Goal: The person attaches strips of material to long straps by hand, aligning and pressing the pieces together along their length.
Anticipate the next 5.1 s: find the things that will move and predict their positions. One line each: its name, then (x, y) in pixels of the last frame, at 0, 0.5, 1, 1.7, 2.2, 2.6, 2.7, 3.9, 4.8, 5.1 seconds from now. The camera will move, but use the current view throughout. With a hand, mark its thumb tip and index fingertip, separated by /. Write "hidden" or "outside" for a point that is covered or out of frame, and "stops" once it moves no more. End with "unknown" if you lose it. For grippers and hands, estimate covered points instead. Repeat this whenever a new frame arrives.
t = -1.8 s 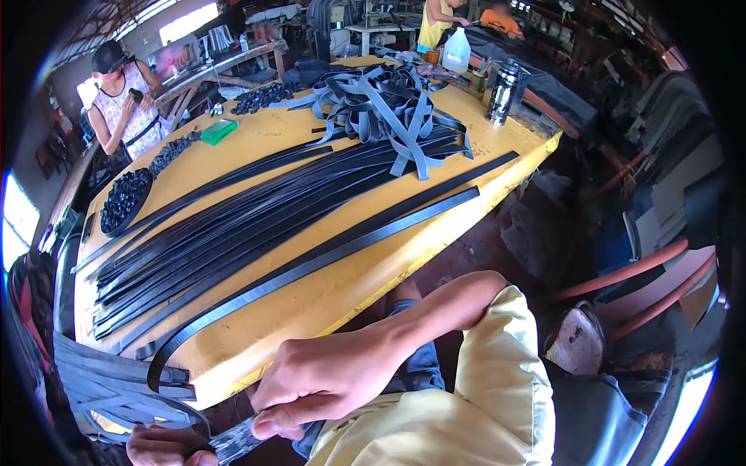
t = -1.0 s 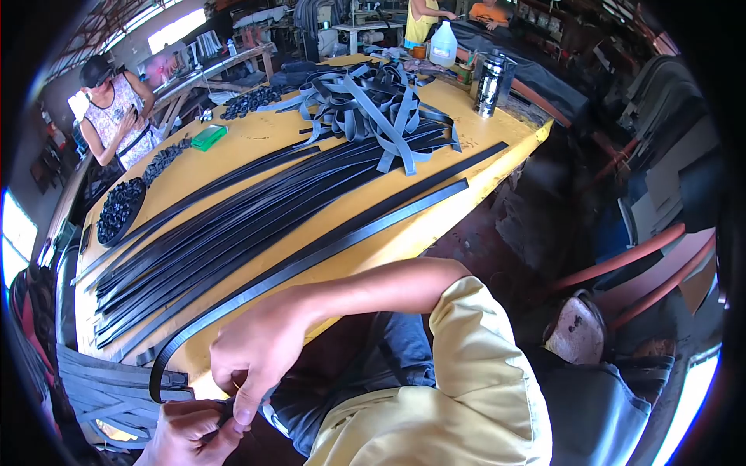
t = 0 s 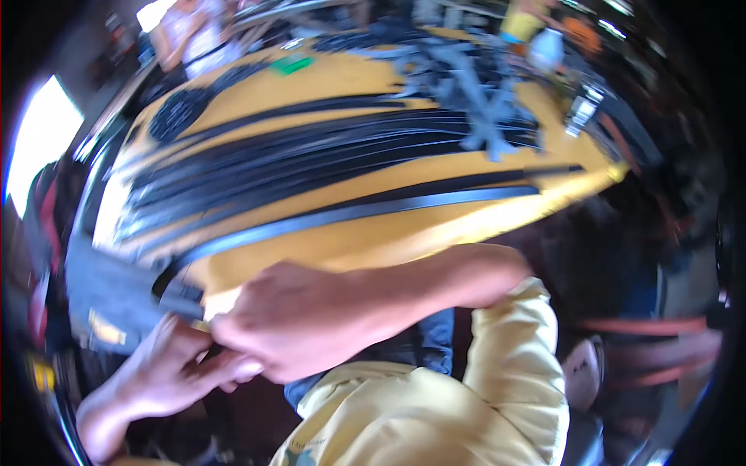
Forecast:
long black strap: (315, 220) (235, 247) (224, 244) (235, 242) (193, 264) (188, 273) (192, 270) (197, 277) (188, 281) (172, 289)
thin gray backing strip: hidden (270, 396) (275, 373) (267, 336) (225, 347) (229, 352) (235, 353) hidden (196, 373) (202, 382)
left hand: (251, 361)/(240, 371) (262, 423)/(207, 416) (227, 416)/(192, 414) (197, 385)/(195, 381) (208, 420)/(215, 395) (199, 381)/(214, 378) (202, 381)/(217, 379) (214, 394)/(213, 397) (197, 387)/(200, 383) (191, 373)/(199, 384)
right hand: (257, 360)/(260, 341) (292, 395)/(295, 381) (297, 366)/(309, 351) (289, 329)/(289, 321) (237, 334)/(241, 332) (245, 342)/(234, 326) (252, 348)/(236, 323) (233, 393)/(234, 383) (204, 376)/(219, 367) (196, 375)/(208, 371)

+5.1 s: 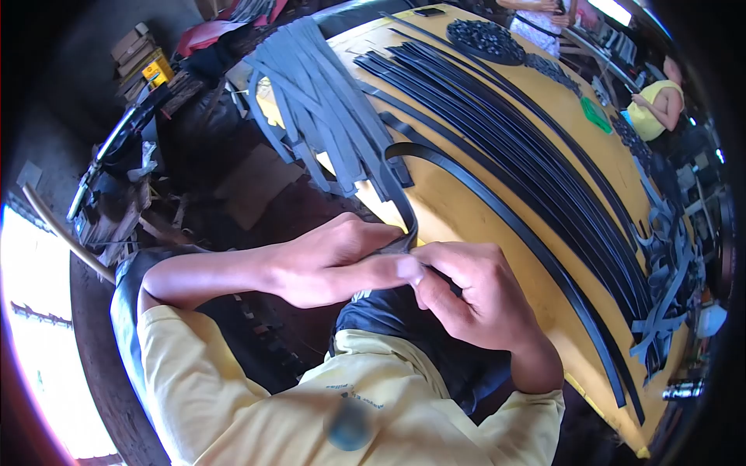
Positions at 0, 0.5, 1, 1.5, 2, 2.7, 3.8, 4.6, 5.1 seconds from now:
long black strap: (490, 198) (471, 195) (520, 217) (509, 214) (535, 229) (537, 231) (510, 196) (542, 199) (550, 204)
thin gray backing strip: (408, 286) (416, 318) (451, 277) (424, 288) hidden hidden (475, 290) (540, 262) (505, 240)
left hand: (407, 268)/(379, 272) (398, 326)/(362, 314) (401, 285)/(401, 285) (409, 310)/(397, 285) (397, 281)/(390, 268) (397, 232)/(386, 236) (328, 279)/(313, 279) (331, 184)/(322, 187) (346, 189)/(345, 198)
right hand: (415, 277)/(422, 285) (424, 316)/(416, 316) (462, 292)/(448, 290) (432, 309)/(443, 306) (419, 301)/(424, 294) (444, 269)/(445, 269) (520, 294)/(505, 291) (592, 287)/(584, 289) (514, 266)/(526, 229)

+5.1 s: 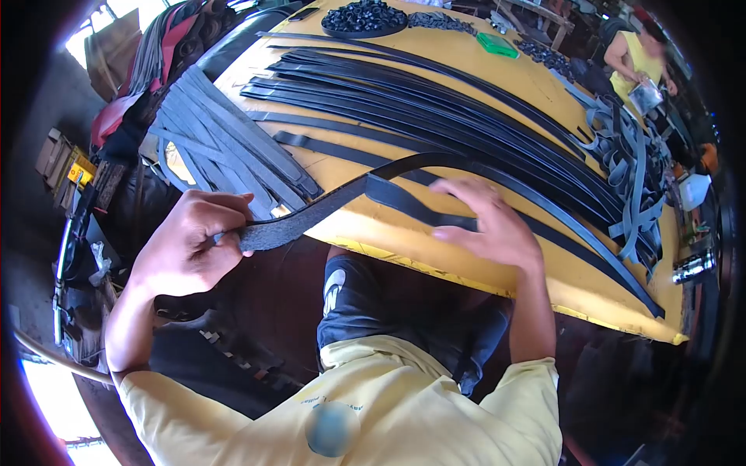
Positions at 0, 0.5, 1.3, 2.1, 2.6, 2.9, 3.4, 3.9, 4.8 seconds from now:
long black strap: (437, 160) (418, 178) (531, 193) (466, 217) (460, 199) (465, 199) (434, 192) (468, 211) (451, 213)
thin gray backing strip: (420, 211) (420, 211) hidden (542, 248) (527, 260) (509, 255) (471, 254) (445, 257) (636, 315)
left hand: (226, 240)/(230, 248) (216, 272)/(221, 273) (352, 213)/(359, 166) (187, 176)/(179, 137) (228, 125)/(220, 109) (337, 145)/(336, 137) (418, 147)/(427, 148) (419, 150)/(414, 138) (418, 148)/(395, 122)
right hand: (439, 232)/(439, 190) (341, 213)/(353, 197) (354, 195)/(358, 190) (600, 266)/(598, 273) (581, 301)/(577, 306) (561, 292)/(559, 300) (500, 244)/(507, 241) (410, 196)/(422, 208) (667, 327)/(666, 332)

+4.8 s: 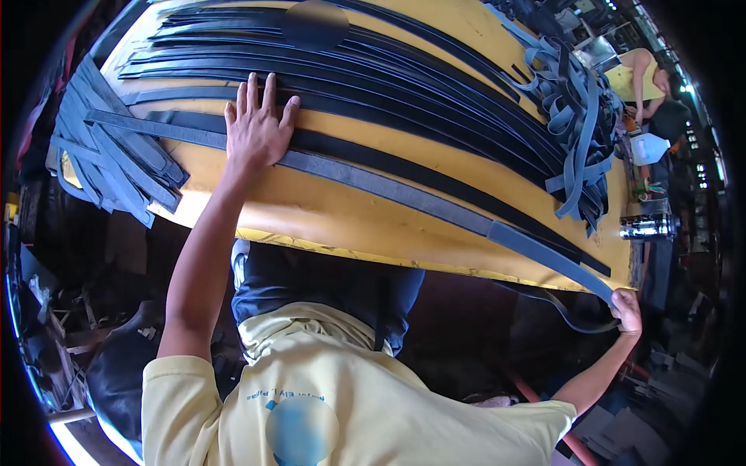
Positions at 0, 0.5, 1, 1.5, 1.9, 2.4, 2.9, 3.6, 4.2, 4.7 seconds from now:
long black strap: (338, 174) (325, 169) (298, 160) (291, 175) (273, 173) (268, 175) (297, 197) (290, 177) (271, 180) (261, 172)
thin gray backing strip: (577, 274) (513, 267) (483, 251) (453, 271) (353, 241) (438, 291) (498, 326) (541, 452) (539, 402) (561, 215)
left hand: (294, 100)/(268, 73) (294, 97)/(274, 84) (287, 100)/(278, 96) (286, 104)/(282, 103) (283, 93)/(276, 107) (272, 109)/(260, 86) (277, 108)/(263, 81) (258, 100)/(249, 76) (267, 112)/(249, 87) (273, 113)/(251, 89)
right hand: (613, 293)/(613, 298) (499, 229)/(514, 205) (467, 224)/(485, 215) (426, 222)/(432, 231) (287, 181)/(296, 198) (278, 186)/(291, 189) (545, 366)/(542, 362) (592, 442)/(586, 448) (569, 461)/(577, 455) unknown

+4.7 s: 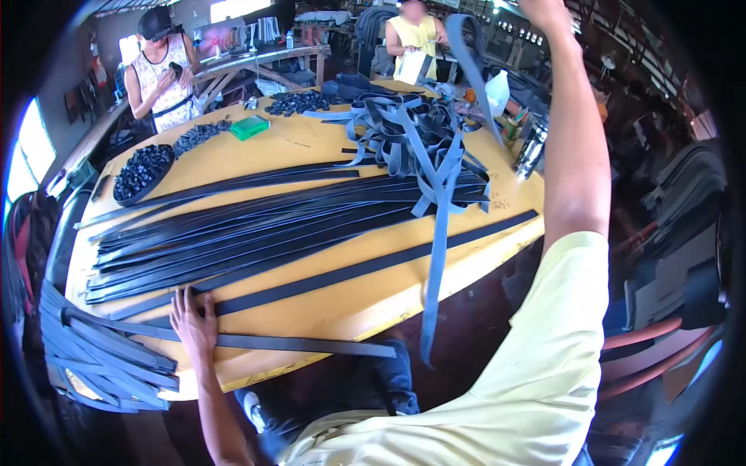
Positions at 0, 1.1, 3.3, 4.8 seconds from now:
long black strap: (221, 340) (228, 340) (309, 426) (106, 360)
thin gray backing strip: (443, 221) (485, 235) (434, 185) (434, 185)
right hand: outside (491, 243)/(495, 245) (427, 376)/(428, 371) (111, 374)/(121, 368)

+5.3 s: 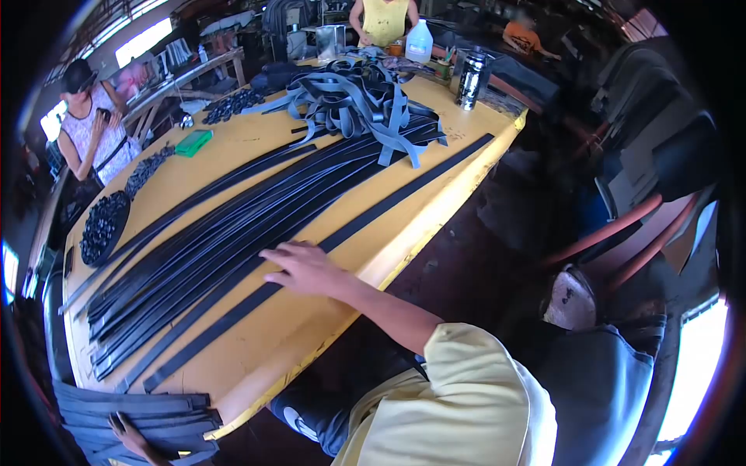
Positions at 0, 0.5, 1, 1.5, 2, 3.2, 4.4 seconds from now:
left hand: (116, 413)/(107, 411) (109, 403)/(103, 404) (110, 399)/(105, 400) (111, 398)/(106, 399) (112, 398)/(107, 399) (114, 404)/(109, 404) (119, 415)/(113, 415)
right hand: (270, 284)/(265, 260) (292, 275)/(289, 256) stops

